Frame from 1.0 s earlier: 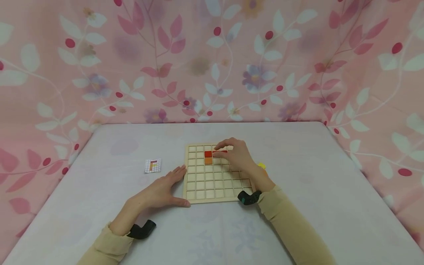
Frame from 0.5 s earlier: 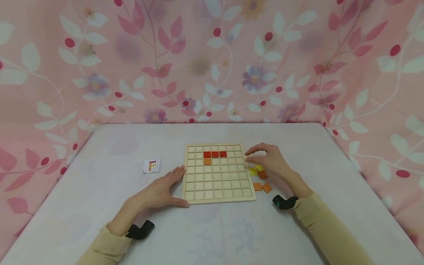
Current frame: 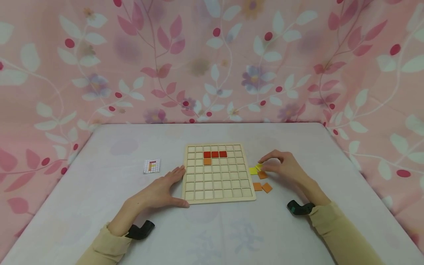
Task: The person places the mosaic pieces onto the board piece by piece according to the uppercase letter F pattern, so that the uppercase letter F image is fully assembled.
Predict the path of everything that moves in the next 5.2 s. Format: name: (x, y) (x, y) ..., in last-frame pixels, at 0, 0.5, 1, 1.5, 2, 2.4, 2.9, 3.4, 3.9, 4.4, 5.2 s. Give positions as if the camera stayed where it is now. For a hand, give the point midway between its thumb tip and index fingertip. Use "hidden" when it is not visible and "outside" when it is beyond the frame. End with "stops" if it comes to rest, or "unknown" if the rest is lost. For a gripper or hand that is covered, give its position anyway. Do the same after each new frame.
orange square tile: (262, 175) (262, 175) (262, 175) (261, 174) (262, 173) (262, 172) (249, 168) (230, 167) (217, 166) (210, 168) (208, 168)
right hand: (260, 166) (264, 172) (264, 174) (263, 173) (263, 173) (263, 171) (251, 166) (231, 166) (217, 166) (210, 168) (208, 169)

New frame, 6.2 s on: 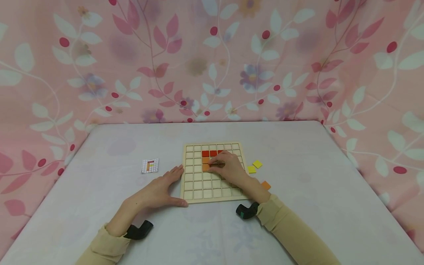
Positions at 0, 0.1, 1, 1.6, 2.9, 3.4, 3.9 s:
orange square tile: (266, 185) (266, 185) (266, 185) (266, 185) (259, 182) (257, 177) (244, 173)
orange square tile: (256, 186) (256, 186) (256, 186) (256, 186) (253, 175) (252, 171) hidden
right hand: (207, 168) (207, 168) (210, 166) (250, 175) (260, 184) (258, 178) (244, 173)

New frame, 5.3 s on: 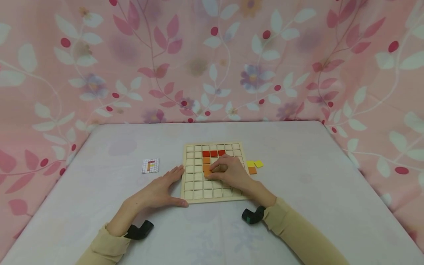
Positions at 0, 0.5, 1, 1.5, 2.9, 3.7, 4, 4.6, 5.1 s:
orange square tile: (252, 171) (252, 171) (252, 171) (252, 171) (252, 171) (252, 170) (252, 171) (252, 167) (228, 172)
right hand: (206, 175) (206, 177) (207, 176) (207, 177) (255, 171) (255, 172) (255, 172) (253, 168) (229, 174)

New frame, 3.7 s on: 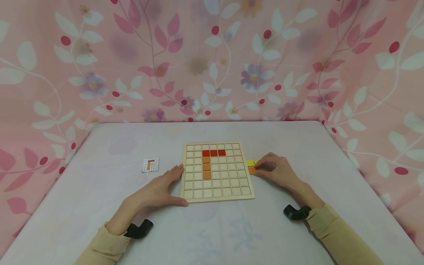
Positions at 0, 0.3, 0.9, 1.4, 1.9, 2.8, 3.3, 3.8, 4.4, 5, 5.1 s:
orange square tile: (252, 170) (252, 171) (252, 167) (228, 172) (212, 176) (208, 179) (207, 183) stops
right hand: (255, 171) (255, 172) (253, 168) (229, 173) (214, 178) (208, 182) (207, 186) (208, 185) (221, 172) (251, 161) (252, 162)

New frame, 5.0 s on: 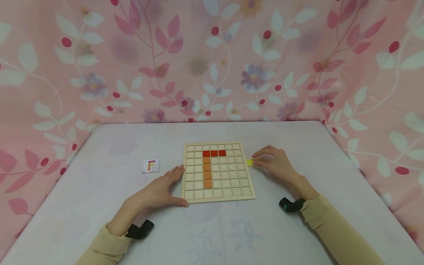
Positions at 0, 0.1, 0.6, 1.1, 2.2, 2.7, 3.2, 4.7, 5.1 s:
yellow square tile: (250, 163) (250, 163) (251, 163) (250, 163) (232, 163) (219, 166) (216, 168) stops
right hand: (252, 162) (253, 162) (252, 164) (253, 165) (234, 164) (221, 167) (217, 169) (217, 169) (235, 161)

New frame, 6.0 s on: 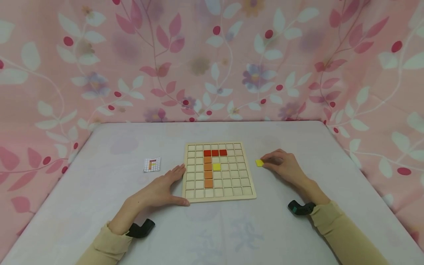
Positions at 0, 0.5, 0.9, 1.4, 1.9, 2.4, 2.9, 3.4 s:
yellow square tile: (260, 163) (260, 162) (260, 162) (248, 164) (232, 166) (225, 167) (225, 167) hidden
right hand: (262, 163) (262, 163) (262, 163) (251, 165) (233, 167) (227, 167) (227, 168) unknown

